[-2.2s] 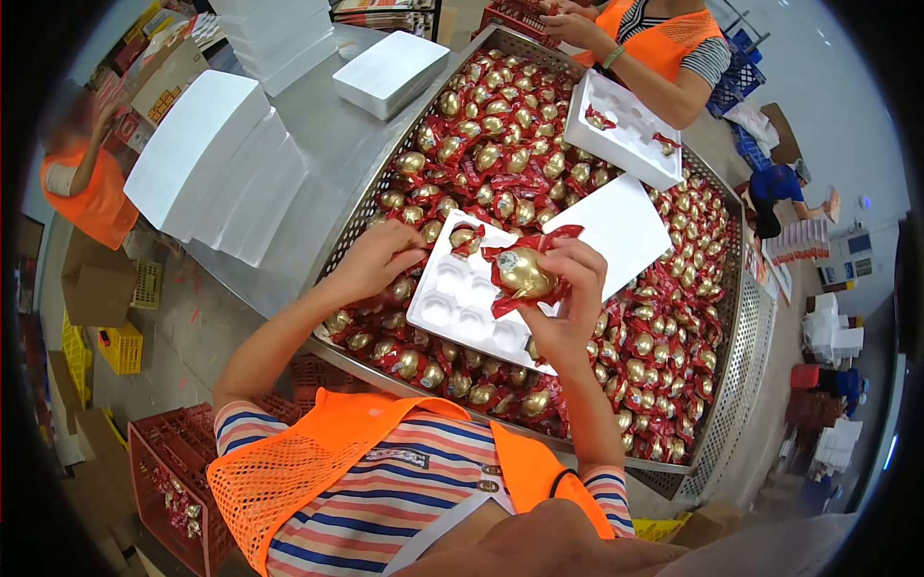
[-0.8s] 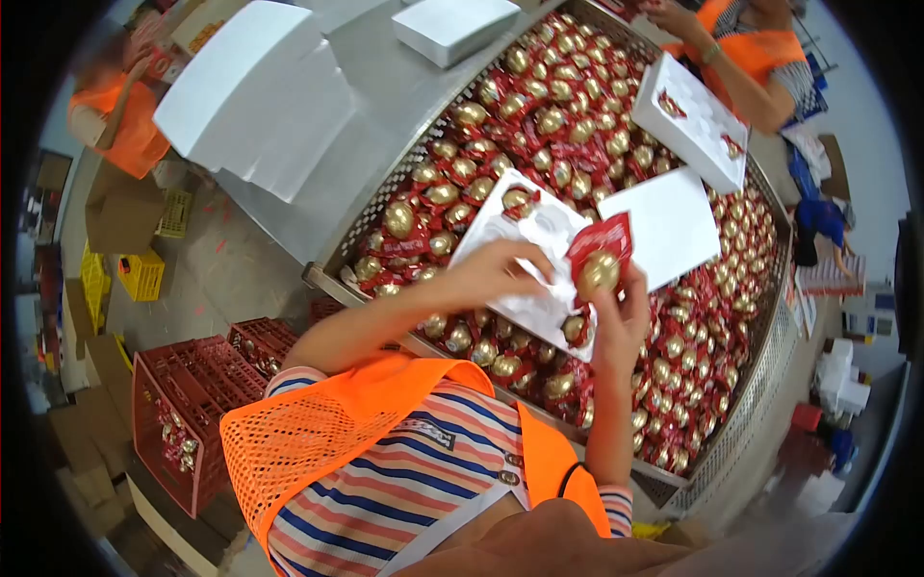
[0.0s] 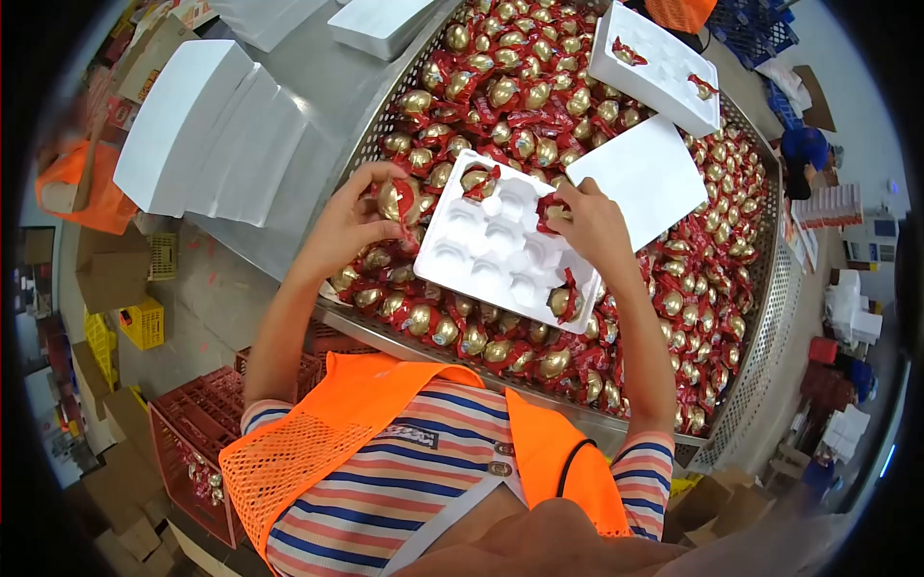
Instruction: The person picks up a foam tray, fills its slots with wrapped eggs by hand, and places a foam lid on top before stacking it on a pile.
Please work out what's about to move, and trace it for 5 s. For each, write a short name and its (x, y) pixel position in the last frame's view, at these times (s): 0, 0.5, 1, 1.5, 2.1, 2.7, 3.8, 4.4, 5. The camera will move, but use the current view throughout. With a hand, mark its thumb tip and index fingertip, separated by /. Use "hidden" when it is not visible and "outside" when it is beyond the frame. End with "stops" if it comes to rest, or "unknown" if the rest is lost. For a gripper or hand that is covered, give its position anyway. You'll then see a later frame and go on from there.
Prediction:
gold egg in red wrapper: (397, 199) (430, 241) (419, 237) (526, 185) (525, 189) (530, 199) (525, 198) (532, 203) (532, 203)
gold egg in red wrapper: hidden hidden hidden hidden hidden hidden (558, 363) (614, 330) (600, 324)
left hand: (406, 233)/(404, 179) (377, 195)/(438, 194) (404, 220)/(437, 194) (515, 191)/(527, 144) (524, 202)/(536, 169) (517, 198)/(540, 188) (509, 205)/(533, 190) (595, 330)/(605, 302) (561, 316)/(573, 298)
right hand: (558, 218)/(564, 197) (557, 216)/(560, 194) (559, 221)/(555, 204) (564, 230)/(569, 205) (627, 255)/(635, 243) (619, 256)/(626, 244) (567, 374)/(556, 352) (628, 366)/(633, 309) (599, 345)/(627, 333)

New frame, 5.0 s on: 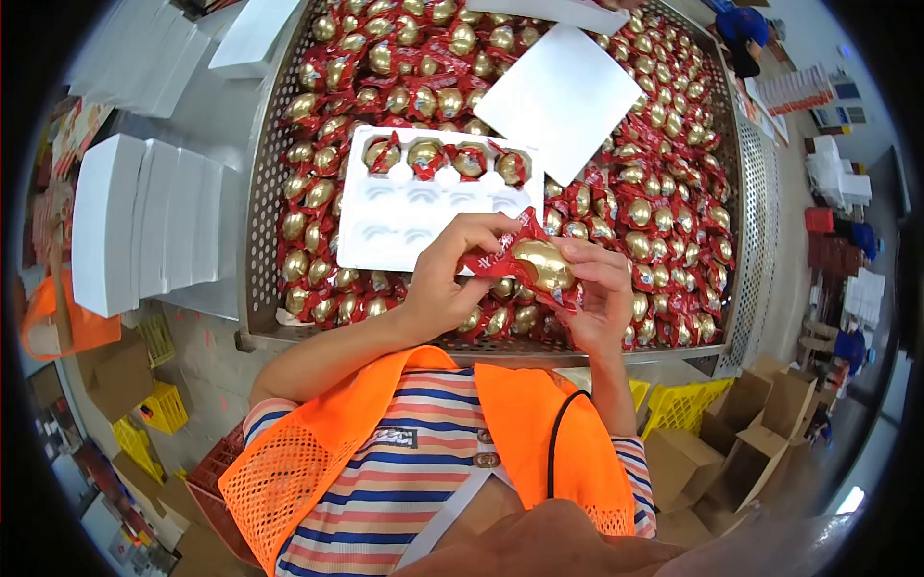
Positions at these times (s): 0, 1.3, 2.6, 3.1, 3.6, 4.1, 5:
gold egg in red wrapper: (539, 265) (327, 429) hidden hidden hidden hidden hidden
gold egg in red wrapper: hidden hidden hidden (638, 287) (652, 266) (642, 263) (466, 251)
gold egg in red wrapper: hidden hidden hidden (582, 313) (568, 310) (545, 305) (358, 264)
left hand: (493, 269)/(495, 247) (320, 444)/(320, 434) (540, 343)/(541, 329) (583, 311)/(582, 296) (579, 319)/(609, 285) (526, 288)/(546, 252) (346, 292)/(344, 236)
right hand: (547, 288)/(572, 267) (393, 366)/(394, 350) (557, 336)/(576, 307) (661, 290)/(647, 253) (657, 285)/(675, 284) (655, 274)/(670, 251) (471, 262)/(474, 238)

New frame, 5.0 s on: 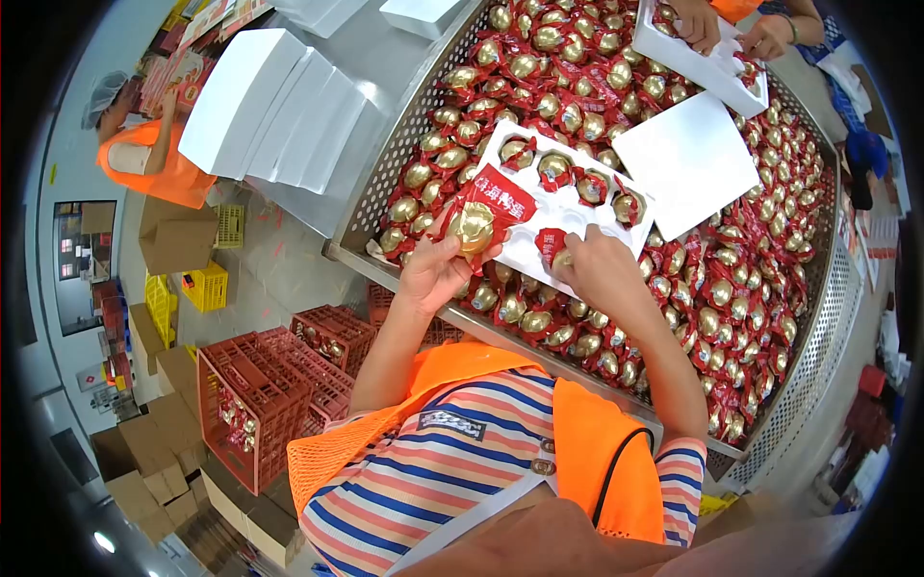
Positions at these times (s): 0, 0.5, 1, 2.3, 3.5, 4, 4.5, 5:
gold egg in red wrapper: (474, 225) (494, 234) (507, 255) hidden hidden hidden hidden hidden
gold egg in red wrapper: hidden hidden hidden (667, 357) (674, 376) (672, 374) (713, 388) (716, 381)
left hand: (455, 242)/(470, 198) (477, 250)/(484, 206) (511, 262)/(519, 227) (180, 297)/(171, 296) (707, 365)/(703, 356) (701, 367)/(707, 344) (681, 362)/(703, 347) (689, 347)/(701, 327)
right hand: (566, 269)/(576, 249) (559, 268)/(562, 251) (557, 269)/(563, 258) (663, 366)/(677, 349) (684, 394)/(696, 392) (690, 393)/(711, 393) (731, 406)/(740, 391) (736, 404)/(737, 389)

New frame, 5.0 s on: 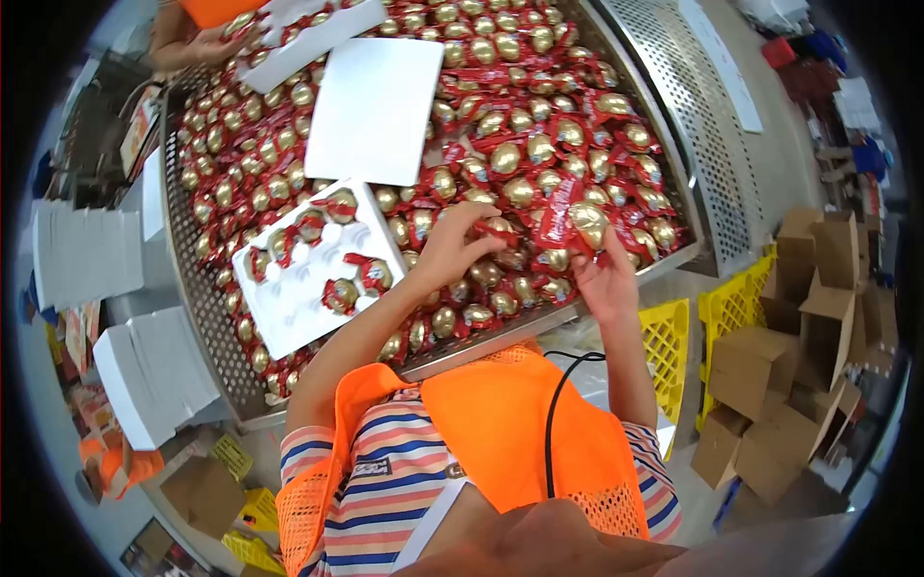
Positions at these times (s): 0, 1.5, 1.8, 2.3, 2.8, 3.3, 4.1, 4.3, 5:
gold egg in red wrapper: (585, 225) (352, 243) (356, 242) (348, 248) (349, 248) (355, 243) stops
gold egg in red wrapper: (498, 232) (257, 335) (228, 323) (261, 298) stops
gold egg in red wrapper: hidden hidden hidden hidden hidden hidden (500, 157) (525, 145) (410, 160)
gold egg in red wrapper: hidden hidden hidden hidden hidden hidden (527, 186) (523, 190) (509, 203)
left hand: (499, 242)/(495, 214) (276, 344)/(248, 320) (233, 326)/(218, 311) (272, 300)/(255, 282) (267, 309)/(263, 295) (273, 303)/(267, 287) (500, 150)/(497, 135) (514, 135)/(518, 156) (410, 169)/(408, 141)
right hand: (609, 231)/(595, 217) (359, 245)/(342, 239) (360, 243)/(342, 234) (360, 266)/(336, 246) (362, 263)/(339, 247) (485, 197)/(484, 170) (522, 205)/(516, 152) (542, 188)/(537, 150) (490, 234)/(508, 181)

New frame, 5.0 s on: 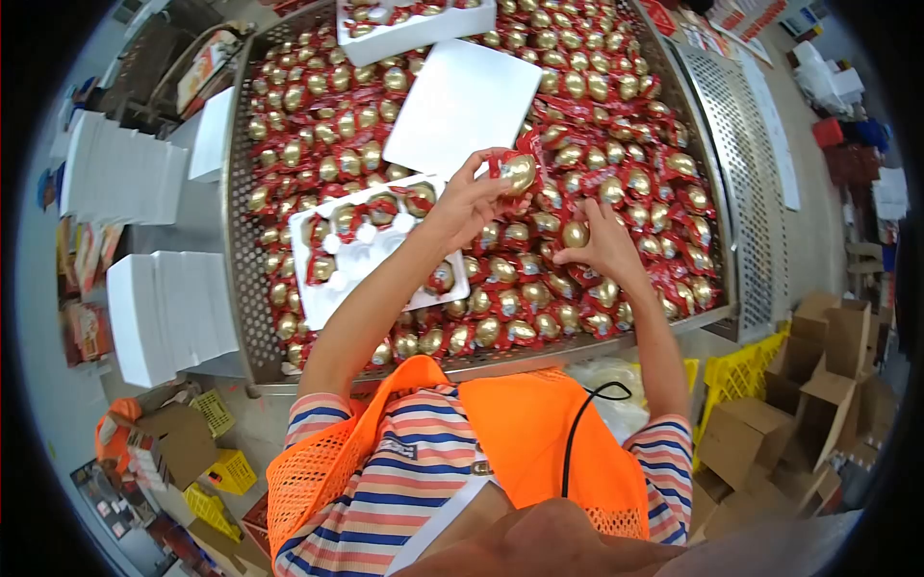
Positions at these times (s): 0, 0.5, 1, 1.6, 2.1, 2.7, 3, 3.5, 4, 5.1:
gold egg in red wrapper: (515, 173) (337, 247) (302, 288) (303, 287) (337, 262) (351, 257) stops
gold egg in red wrapper: (575, 234) (549, 230) (393, 232) (393, 246) stops
gold egg in red wrapper: hidden hidden hidden hidden hidden hidden (571, 269) (591, 243) (604, 241) (353, 305)
left hand: (509, 181)/(507, 154) (313, 267)/(323, 238) (286, 300)/(287, 278) (289, 298)/(287, 277) (341, 267)/(323, 243) (347, 267)/(336, 242) (351, 268)/(349, 252) (477, 228)/(492, 207) (545, 199)/(557, 182) (255, 330)/(266, 296)
right hand: (556, 259)/(582, 214) (571, 191)/(529, 199) (379, 243)/(381, 211) (386, 251)/(374, 232) (388, 259)/(374, 233) (505, 224)/(505, 205) (573, 254)/(578, 233) (609, 240)/(593, 227) (624, 256)/(624, 215) (356, 320)/(347, 291)

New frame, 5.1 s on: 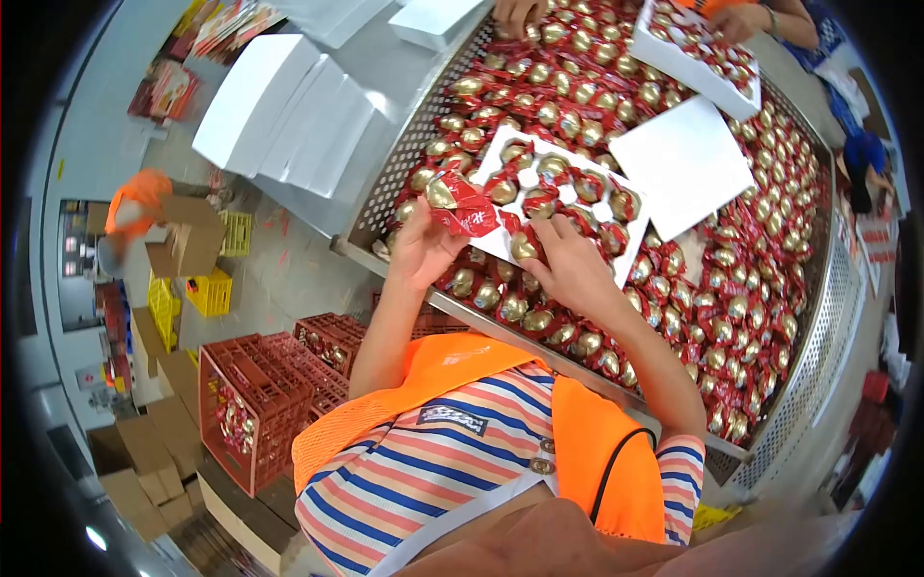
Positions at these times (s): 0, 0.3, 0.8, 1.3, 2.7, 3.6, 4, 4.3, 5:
gold egg in red wrapper: (449, 196) (415, 208) (419, 199) (514, 233) (487, 219) stops
left hand: (420, 195)/(450, 174) (393, 209)/(441, 170) (398, 204)/(435, 181) (476, 204)/(520, 206) (488, 234)/(502, 205) (479, 237)/(493, 225) (495, 225)/(500, 203) (496, 165)/(485, 156) (500, 165)/(491, 164)
right hand: (528, 261)/(539, 231) (523, 243)/(528, 233) (528, 247)/(531, 235) (552, 215)/(559, 185) (609, 259)/(604, 245) (618, 265)/(613, 255) (642, 254)/(642, 243) (622, 243)/(617, 227) (629, 204)/(622, 184)

